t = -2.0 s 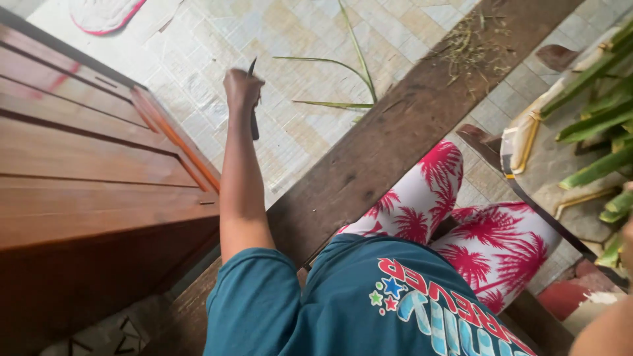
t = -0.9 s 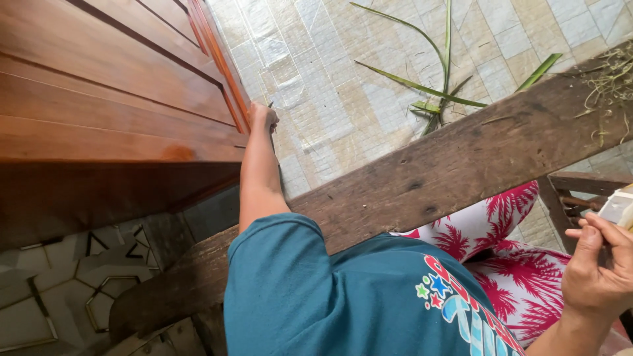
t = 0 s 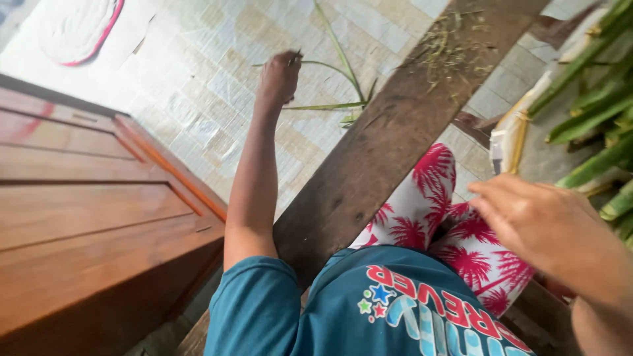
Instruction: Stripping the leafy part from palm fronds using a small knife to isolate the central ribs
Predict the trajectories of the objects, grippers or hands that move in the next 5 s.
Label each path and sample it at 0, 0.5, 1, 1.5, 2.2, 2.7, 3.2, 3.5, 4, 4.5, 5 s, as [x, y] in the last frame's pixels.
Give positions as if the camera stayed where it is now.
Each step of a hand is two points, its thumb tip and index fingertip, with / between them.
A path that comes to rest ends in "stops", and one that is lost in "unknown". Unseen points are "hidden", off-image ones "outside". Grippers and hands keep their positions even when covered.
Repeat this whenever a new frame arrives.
small wooden-handled knife: [292, 74] [420, 36] [441, 55] [423, 65] [430, 69] [437, 72] [482, 66] [474, 66] [466, 71] [461, 85] [447, 94]
palm leaflet with central rib: hidden hidden hidden hidden outside outside outside [548, 29] [499, 23] [533, 21] [521, 9]
left hand: [298, 61]/[301, 63] outside [460, 15]/[471, 15] [448, 33]/[456, 39] [456, 38]/[462, 46] [465, 38]/[470, 46] [511, 21]/[540, 9] [504, 26]/[529, 19] [494, 42]/[494, 47] [495, 53]/[509, 40] [479, 60]/[503, 40]

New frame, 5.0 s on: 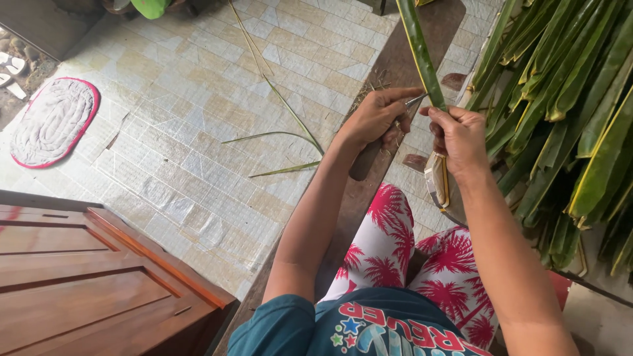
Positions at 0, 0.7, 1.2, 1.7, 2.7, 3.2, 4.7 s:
small wooden-handled knife: [383, 136] [379, 137] [378, 140] [378, 139] [370, 129] [349, 118] [322, 110]
palm leaflet with central rib: [425, 67] [417, 78] [416, 82] [416, 84] [382, 85] [368, 85] [366, 119]
left hand: [402, 108]/[418, 90] [395, 114]/[411, 100] [396, 116]/[415, 101] [394, 121]/[419, 105] [387, 103]/[395, 103] [363, 93]/[371, 90] [327, 82]/[334, 79]
right hand: [432, 109]/[428, 111] [423, 112]/[419, 113] [421, 108]/[420, 119] [418, 110]/[421, 126] [403, 125]/[399, 116] [409, 140]/[406, 134] [431, 196]/[431, 190]

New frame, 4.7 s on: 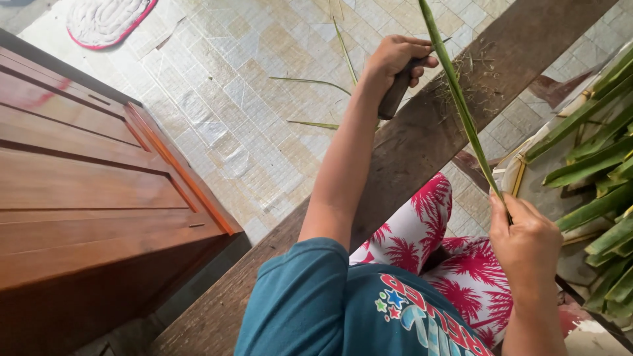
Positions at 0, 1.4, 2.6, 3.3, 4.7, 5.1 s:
small wooden-handled knife: [405, 75] [377, 66] [388, 64] [446, 82] [447, 83] [429, 74]
palm leaflet with central rib: [458, 99] [458, 150] [522, 78] [484, 55] [562, 67] [606, 103]
green leaf strip: hidden hidden hidden hidden [446, 46] [459, 50]
left hand: [426, 45]/[433, 44] [390, 35]/[395, 30] [335, 29]/[384, 28] [475, 47]/[469, 58] [464, 53]/[463, 61] [445, 44]/[445, 53]
right hand: [501, 202]/[502, 195] [536, 286]/[538, 278] [510, 106]/[508, 126] [494, 77]/[492, 68] [585, 65]/[580, 59] outside/[622, 84]

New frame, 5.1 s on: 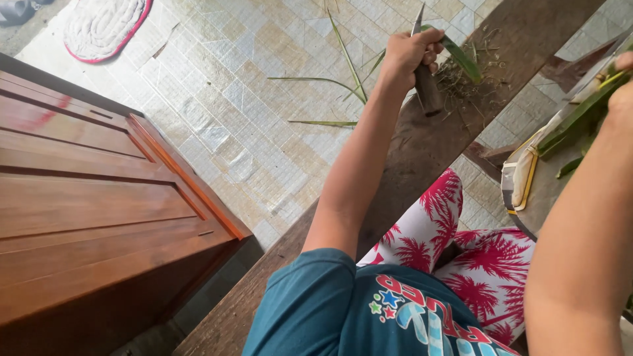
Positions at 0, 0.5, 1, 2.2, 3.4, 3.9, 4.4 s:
small wooden-handled knife: [422, 64] [411, 57] [424, 52] [408, 92] [400, 84] [389, 73] [389, 68]
palm leaflet with central rib: [613, 79] [531, 70] [483, 142] [489, 188] stops
green leaf strip: [440, 40] [367, 50] stops
left hand: [436, 31]/[436, 41] [406, 19]/[419, 23] [433, 6]/outside [429, 59]/[440, 50] [426, 51]/[431, 49] [409, 40]/[416, 36] [403, 32]/[410, 28]
right hand: outside/[629, 57] [536, 140]/[534, 136] [530, 247]/[533, 236] [469, 134]/[461, 129] [464, 135]/[461, 124] [460, 140]/[456, 129] [462, 140]/[458, 131]

